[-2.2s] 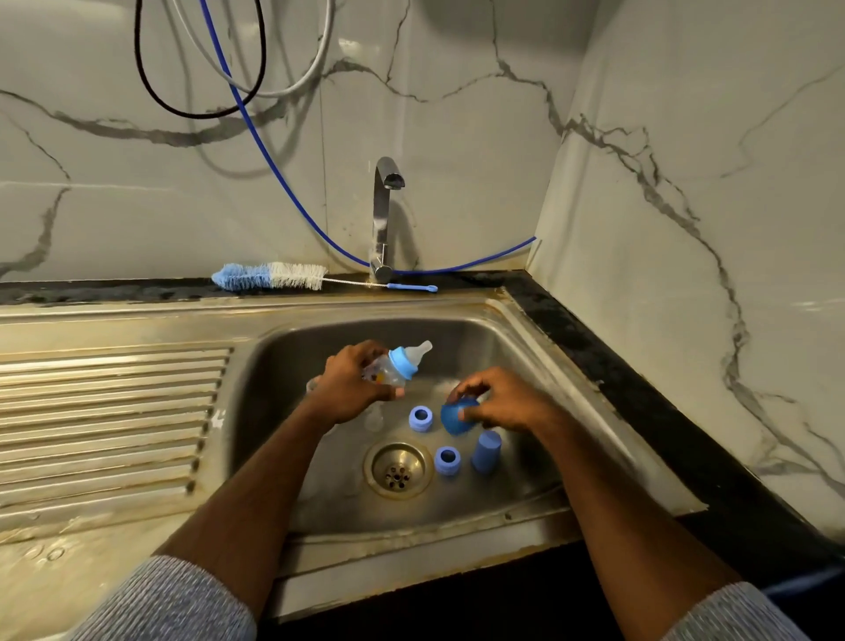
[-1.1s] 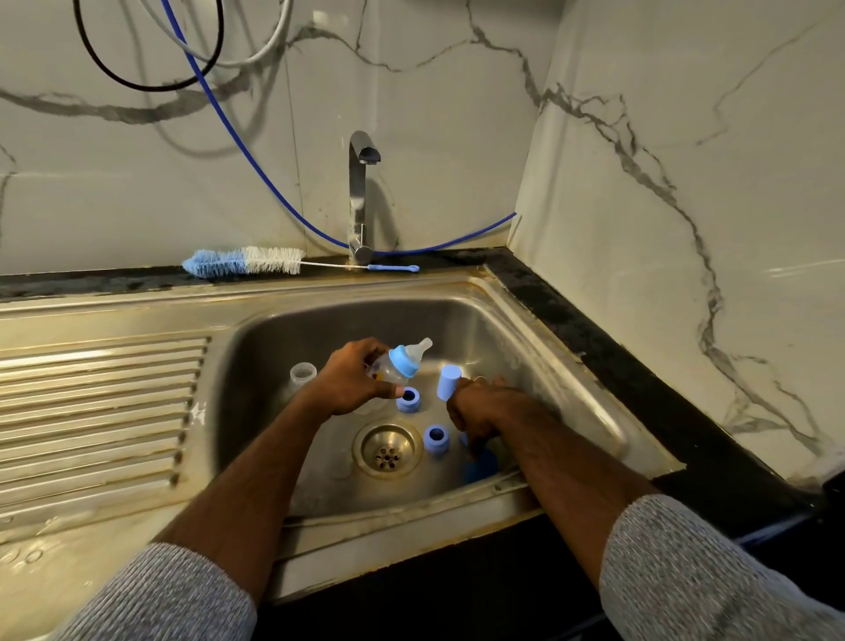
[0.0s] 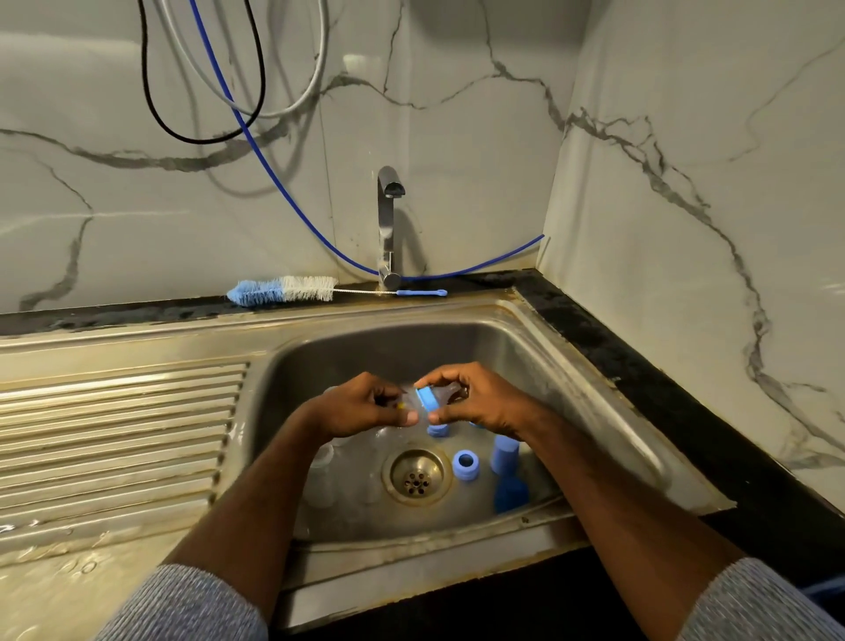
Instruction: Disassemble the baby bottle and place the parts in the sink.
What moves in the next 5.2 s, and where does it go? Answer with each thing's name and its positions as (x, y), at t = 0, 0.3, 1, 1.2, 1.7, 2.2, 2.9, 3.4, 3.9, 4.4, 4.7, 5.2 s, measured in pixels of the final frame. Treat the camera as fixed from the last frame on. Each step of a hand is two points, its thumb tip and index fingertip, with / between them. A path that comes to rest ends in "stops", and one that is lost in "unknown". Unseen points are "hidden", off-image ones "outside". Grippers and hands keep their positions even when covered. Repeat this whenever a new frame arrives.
clear printed baby bottle body: (393, 400) (394, 399) (377, 388) (365, 384) hidden hidden (318, 512) stops
light blue screw collar: (426, 398) (426, 396) (403, 377) (398, 374) (395, 390) (397, 394) (385, 393) (388, 361) (393, 366) (384, 373) (393, 383) (391, 370)
clear silicone nipple: (446, 394) (438, 385) (420, 366) (416, 365) (413, 380) (414, 385) (405, 387) (408, 357) (405, 365) (396, 367) (390, 368) (381, 370)
left hand: (416, 415)/(407, 418) (416, 417)/(410, 406) (394, 407)/(392, 376) (381, 406)/(375, 373) (335, 505)/(350, 453) (308, 521)/(341, 482) (365, 422)/(367, 381) (386, 380)/(380, 348) (393, 382)/(391, 355) (382, 384)/(383, 365) (394, 396)/(393, 374) (392, 390)/(388, 358)
right hand: (430, 418)/(418, 388) (417, 382)/(425, 380) (416, 398)/(392, 367) (408, 394)/(388, 366) (403, 409)/(383, 383) (403, 412)/(385, 387) (389, 402)/(390, 375) (402, 369)/(395, 347) (405, 367)/(405, 361) (400, 376)/(396, 375) (406, 394)/(403, 383) (407, 381)/(399, 373)

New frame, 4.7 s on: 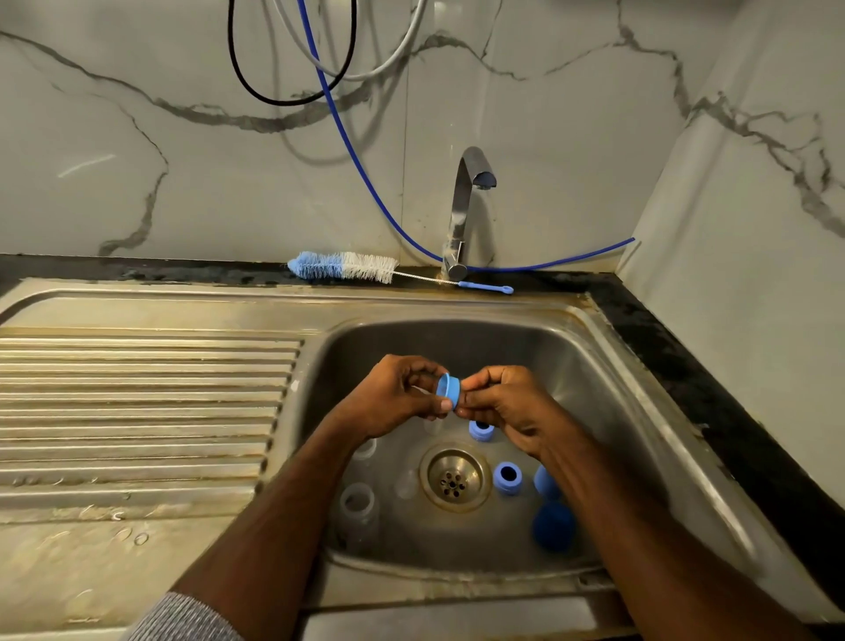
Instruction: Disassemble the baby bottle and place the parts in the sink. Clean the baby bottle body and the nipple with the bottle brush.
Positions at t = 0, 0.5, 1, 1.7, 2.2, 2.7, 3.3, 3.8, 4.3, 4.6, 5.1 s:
light blue screw collar: (449, 391) (449, 377) (451, 373) (471, 373) (501, 511) (504, 529) stops
clear silicone nipple: (449, 376) (439, 376) (440, 372) (439, 382) (436, 397) (432, 396) (453, 437) (420, 502) (416, 519) stops
left hand: (449, 405)/(449, 378) (447, 398)/(446, 361) (451, 391)/(446, 352) (442, 400)/(435, 378) (442, 411)/(442, 391) (441, 412)/(441, 392) (418, 406)/(412, 381) (411, 392)/(403, 387) (411, 390)/(406, 386) (418, 373)/(413, 374) (391, 330)/(392, 335)
right hand: (460, 402)/(459, 390) (462, 389)/(456, 379) (463, 384)/(462, 371) (470, 376)/(475, 359) (512, 524)/(501, 495) (491, 474)/(487, 465) (453, 440)/(448, 434) (420, 503)/(416, 496) (439, 432)/(434, 432) (450, 392)/(449, 392) (492, 300)/(484, 282)

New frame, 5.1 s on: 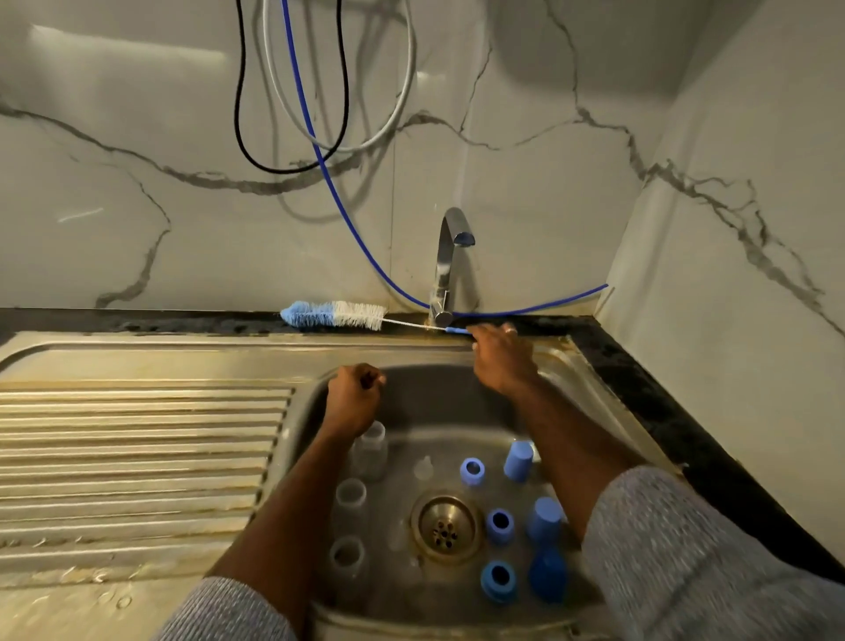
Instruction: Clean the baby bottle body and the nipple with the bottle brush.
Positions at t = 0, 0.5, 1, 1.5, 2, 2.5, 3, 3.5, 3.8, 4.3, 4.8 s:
blue and white bottle brush: (360, 316) (363, 315) (368, 359) (364, 328) (399, 330) (401, 363) (406, 371) (413, 366) (409, 375) (398, 376) (395, 361)
clear baby bottle body: (371, 449) (370, 451) (380, 441) (324, 383) (319, 357) (281, 362) (279, 366) (285, 370) (300, 373) (315, 373) (328, 351)
left hand: (381, 377)/(382, 382) (398, 454)/(378, 391) (386, 429)/(376, 407) (287, 342)/(324, 351) (335, 367)/(320, 327) (299, 379)/(287, 339) (294, 382)/(282, 343) (296, 385)/(288, 345) (322, 390)/(320, 349) (339, 381)/(320, 349) (310, 341)/(313, 332)
right hand: (477, 346)/(469, 328) (468, 341)/(465, 338) (481, 402)/(476, 410) (463, 396)/(457, 396) (499, 385)/(503, 398) (501, 403)/(510, 410) (510, 402)/(516, 406) (517, 398)/(522, 400) (515, 404)/(522, 407) (506, 402)/(508, 410) (494, 393)/(501, 407)

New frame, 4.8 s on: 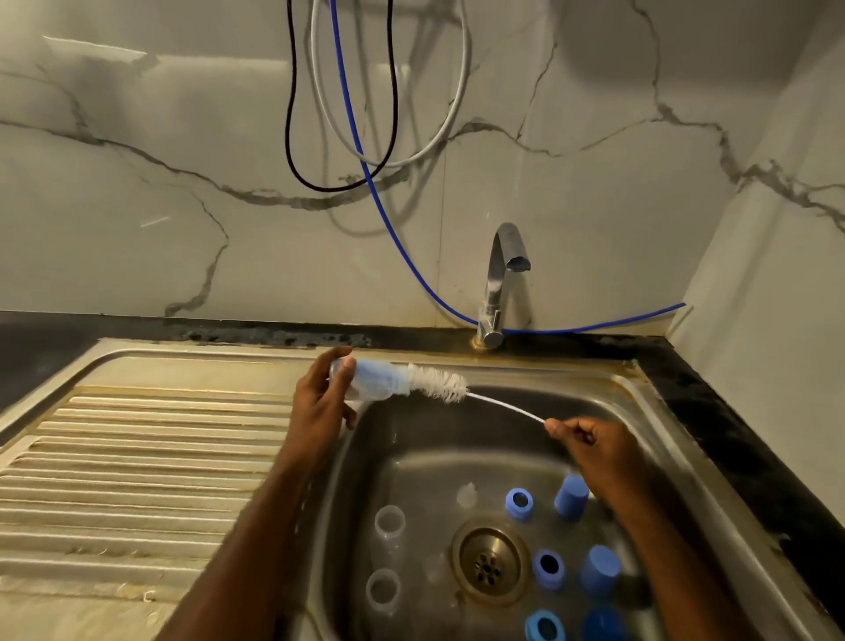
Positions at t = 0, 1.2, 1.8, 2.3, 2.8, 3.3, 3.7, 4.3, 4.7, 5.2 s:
blue and white bottle brush: (440, 385) (428, 389) (436, 388) (434, 382) (426, 385) (433, 397) (442, 418) (427, 397) (419, 380) (418, 391)
clear baby bottle body: (370, 378) (358, 374) (344, 382) (359, 377) (358, 379) (346, 394) (339, 409) (350, 381) (337, 374) (346, 376)
left hand: (353, 365)/(357, 352) (347, 368)/(341, 346) (311, 351)/(322, 383) (325, 353)/(336, 375) (339, 359)/(340, 355) (318, 355)/(330, 379) (321, 364)/(324, 405) (321, 364)/(330, 347) (308, 358)/(319, 353) (322, 364)/(324, 343)
right hand: (546, 424)/(554, 441) (533, 426)/(540, 450) (547, 433)/(547, 427) (543, 427)/(544, 432) (529, 430)/(533, 444) (537, 431)/(533, 427) (544, 437)/(542, 427) (532, 426)/(532, 428) (527, 432)/(544, 440) (529, 431)/(541, 455)

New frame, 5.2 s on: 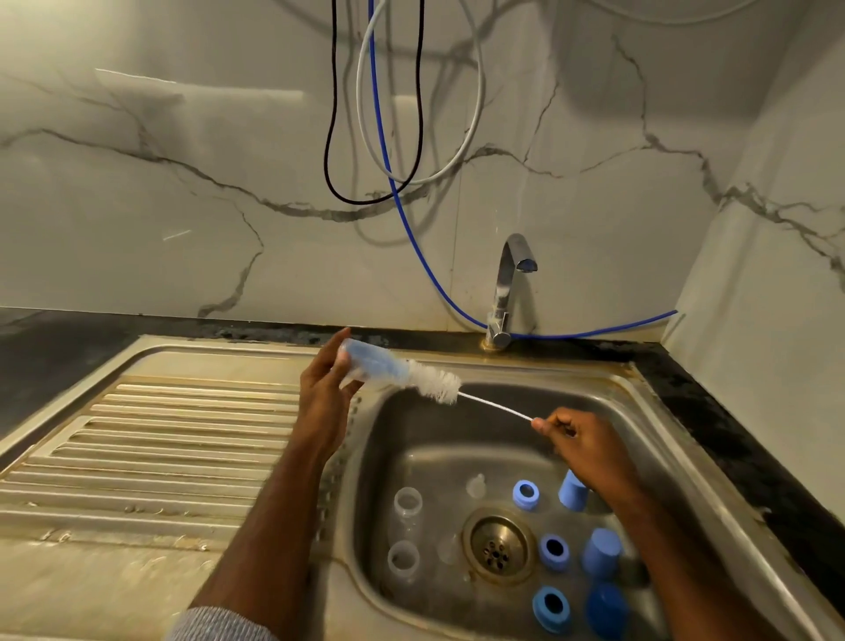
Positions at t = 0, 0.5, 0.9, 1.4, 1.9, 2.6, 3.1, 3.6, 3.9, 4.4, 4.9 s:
blue and white bottle brush: (434, 383) (442, 393) (416, 374) (424, 402) (443, 399) (450, 392) (452, 400) (462, 397) (457, 400) (453, 397) (445, 383)
clear baby bottle body: (372, 365) (375, 375) (346, 359) (358, 369) (360, 370) (363, 371) (379, 386) (367, 377) (363, 388) (385, 388) (374, 368)
left hand: (353, 352)/(352, 336) (358, 359)/(360, 349) (324, 349)/(334, 335) (334, 352)/(347, 342) (342, 352)/(344, 338) (337, 352)/(346, 342) (362, 354)/(371, 354) (355, 347)/(361, 359) (354, 347)/(346, 384) (374, 354)/(378, 371) (376, 375)/(358, 347)
right hand: (536, 420)/(546, 441) (555, 404)/(554, 401) (507, 436)/(520, 443) (527, 421)/(552, 460) (545, 418)/(543, 415) (552, 413)/(554, 403) (557, 421)/(558, 409) (563, 422)/(567, 408) (558, 426)/(564, 410) (554, 418)/(557, 408) (543, 418)/(554, 453)

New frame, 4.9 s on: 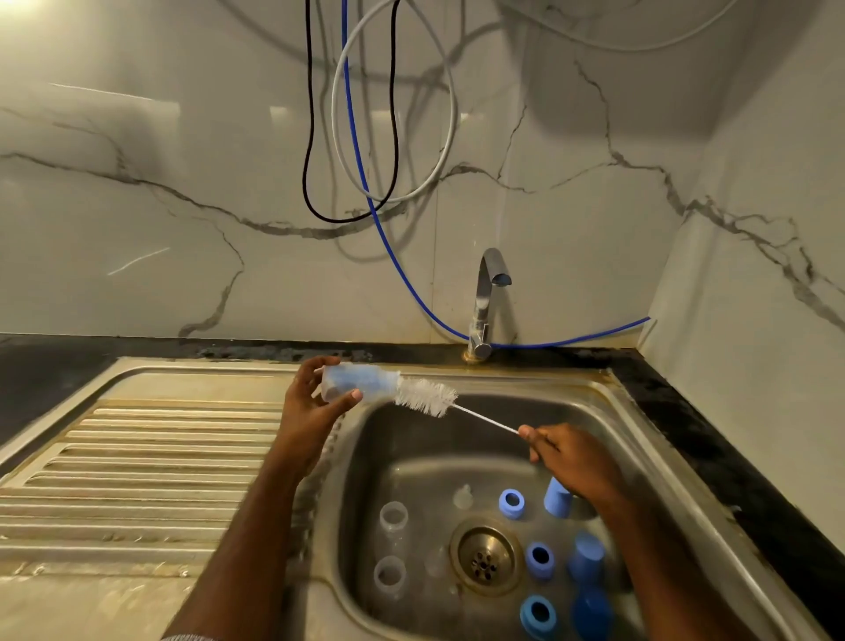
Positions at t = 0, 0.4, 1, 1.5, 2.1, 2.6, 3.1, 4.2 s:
blue and white bottle brush: (428, 395) (431, 396) (423, 366) (425, 373) (416, 354) (418, 378) (406, 413) (407, 356)
clear baby bottle body: (357, 383) (317, 378) (356, 379) (367, 382) (393, 394) (367, 391) (372, 386) (397, 397)
left hand: (359, 391)/(341, 363) (317, 369)/(294, 360) (354, 366)/(335, 372) (365, 374)/(363, 380) (397, 386)/(383, 393) (380, 408)/(353, 376) (376, 414)/(369, 378) (373, 383)/(398, 408)
right hand: (524, 427)/(537, 461) (524, 431)/(538, 470) (506, 434)/(503, 456) (507, 432)/(505, 442) (490, 424)/(490, 433) (501, 434)/(501, 446) (500, 448)/(502, 464) (496, 421)/(494, 425)

